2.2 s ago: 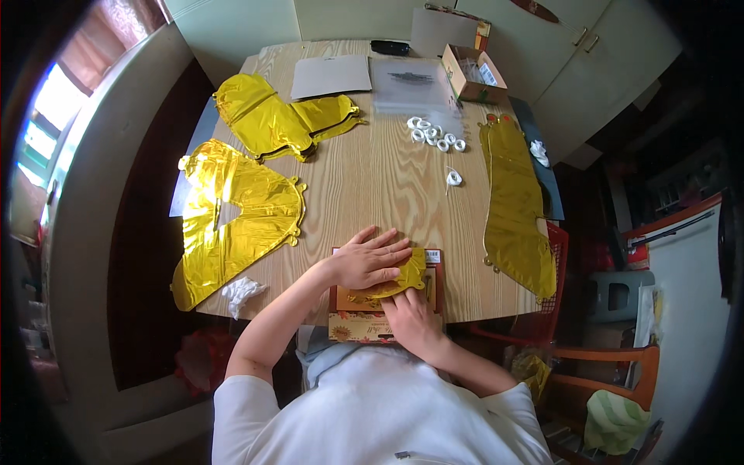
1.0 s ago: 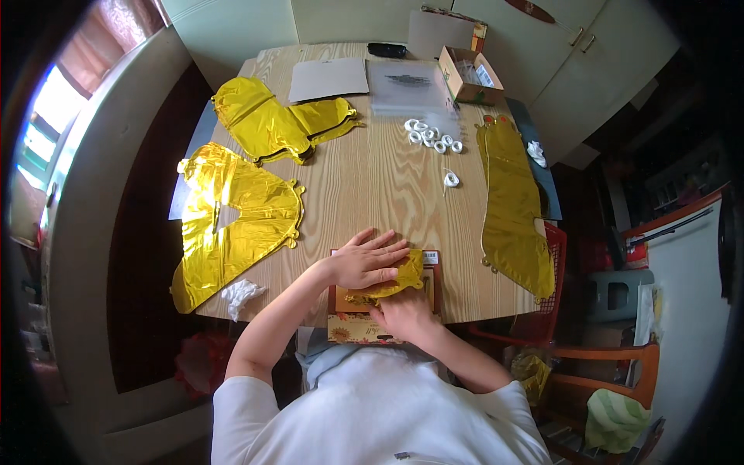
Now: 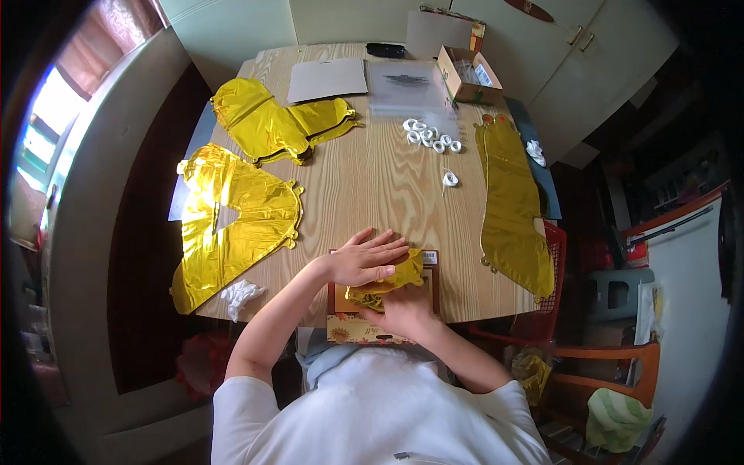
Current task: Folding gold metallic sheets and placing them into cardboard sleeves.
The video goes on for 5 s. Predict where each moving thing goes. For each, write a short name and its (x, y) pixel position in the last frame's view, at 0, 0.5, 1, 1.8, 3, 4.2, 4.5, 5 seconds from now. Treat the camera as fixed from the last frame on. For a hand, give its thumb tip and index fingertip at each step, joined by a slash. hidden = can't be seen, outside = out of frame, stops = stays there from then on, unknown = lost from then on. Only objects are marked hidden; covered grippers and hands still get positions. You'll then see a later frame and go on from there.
right hand: (363, 310)/(376, 285) (364, 312)/(382, 274) (376, 305)/(381, 283) (398, 270)/(403, 273) (387, 281)/(390, 280) (392, 292)/(394, 279) (397, 278)/(398, 277) (400, 281)/(405, 285)

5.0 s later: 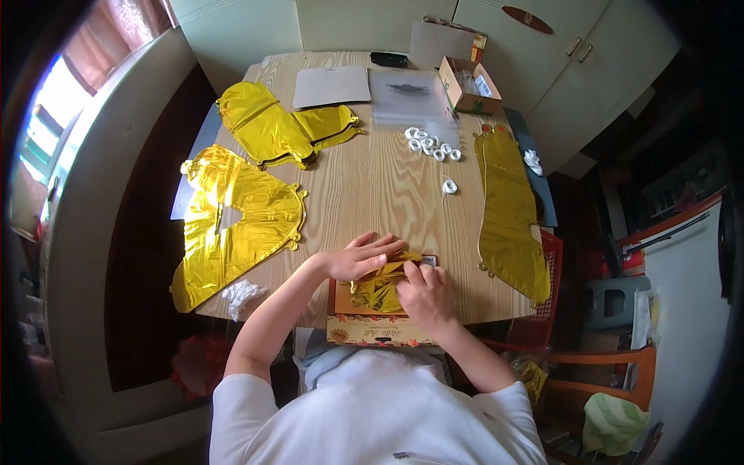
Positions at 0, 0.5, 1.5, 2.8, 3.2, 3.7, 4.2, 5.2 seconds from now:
printed cardboard backing card: (381, 317) (381, 317) (381, 317) (385, 312) (386, 313) (391, 303) stops
right hand: (400, 284)/(405, 288) (383, 302)/(379, 288) (367, 307)/(375, 282) (410, 337)/(400, 328) (408, 340)/(400, 326) (413, 271)/(408, 253) (410, 299)/(403, 258) (404, 290)/(419, 245)

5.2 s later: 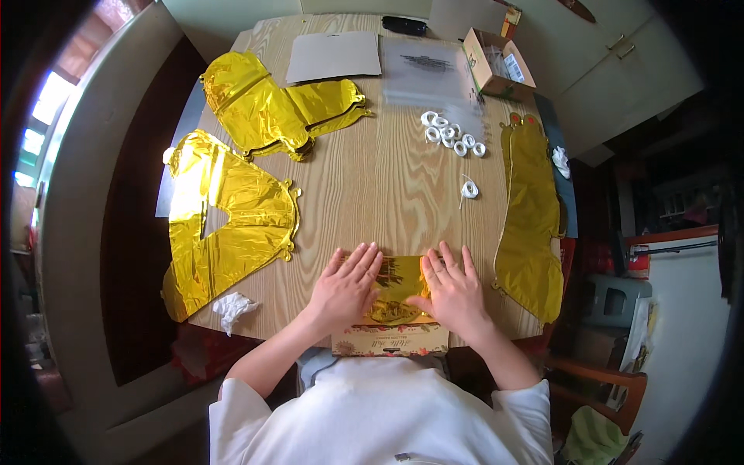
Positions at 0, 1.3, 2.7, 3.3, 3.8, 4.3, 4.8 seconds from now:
folded gold foil balloon: (393, 289) (392, 286) (390, 295) (392, 293) (384, 298) (365, 315) (293, 317)
printed cardboard backing card: (389, 329) (390, 324) (491, 248) (491, 248) (491, 248) (488, 247) (450, 298)
left hand: (378, 293)/(376, 253) (405, 295)/(427, 264) (403, 292)/(422, 268) (404, 294)/(392, 238) (411, 341)/(399, 285) (368, 344)/(382, 320) (259, 324)/(279, 302)
right hand: (409, 303)/(429, 255) (399, 358)/(397, 347) (415, 280)/(423, 247) (414, 286)/(425, 249) (409, 295)/(419, 256) (440, 325)/(471, 274) (472, 341)/(475, 340)

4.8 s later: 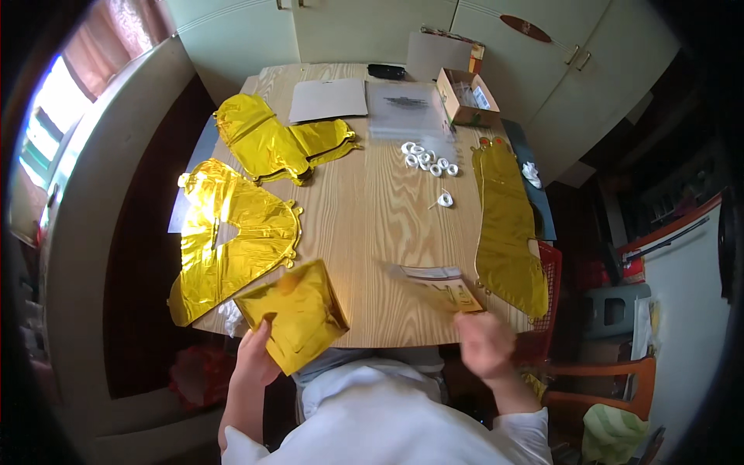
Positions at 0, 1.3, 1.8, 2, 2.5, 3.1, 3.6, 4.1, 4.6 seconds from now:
folded gold foil balloon: (293, 315) (372, 290) (374, 290) (375, 290) (358, 308) (328, 321) (305, 303) (310, 300) (312, 322)
printed cardboard backing card: (435, 288) (381, 292) (382, 292) (382, 292) (369, 308) (338, 313) (315, 290) (319, 289) (322, 316)
clear plastic bag: hidden hidden hidden hidden hidden (402, 106) (406, 111) (403, 109) (368, 211)
left hand: (262, 319)/(281, 303) (331, 291)/(323, 270) (371, 328)/(364, 263) (366, 334)/(362, 264) (334, 363)/(317, 343) (315, 345)/(324, 338) (295, 331)/(299, 321) (299, 326)/(303, 316) (301, 351)/(309, 340)
right hand: (460, 324)/(461, 318) (386, 300)/(388, 258) (386, 314)/(389, 256) (392, 322)/(390, 257) (388, 337)/(370, 272) (364, 213)/(361, 185) (394, 125)/(403, 112) (405, 104)/(408, 110) (366, 225)/(376, 225)

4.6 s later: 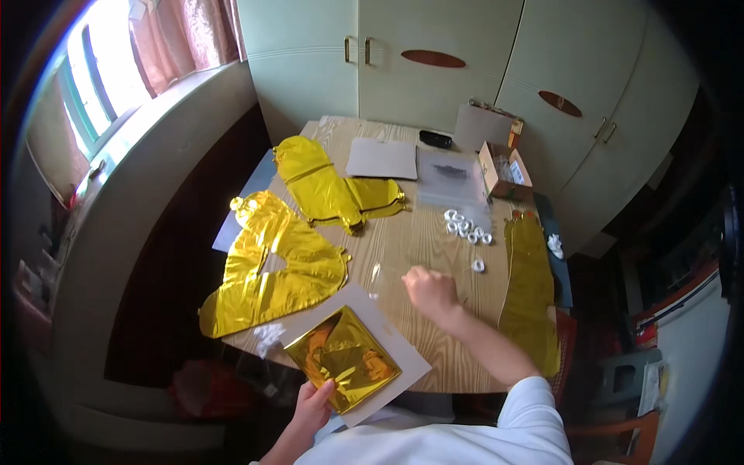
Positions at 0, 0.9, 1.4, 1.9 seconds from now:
folded gold foil balloon: (343, 358) (359, 374) stops
printed cardboard backing card: (355, 355) (370, 371) stops
clear plastic bag: (413, 267) (418, 301) (425, 309) (425, 316)
left hand: (328, 382)/(336, 374) (344, 391)/(353, 384) stops
right hand: (406, 280)/(414, 281) (405, 326)/(409, 327) (408, 335)/(408, 332) (404, 343)/(407, 337)

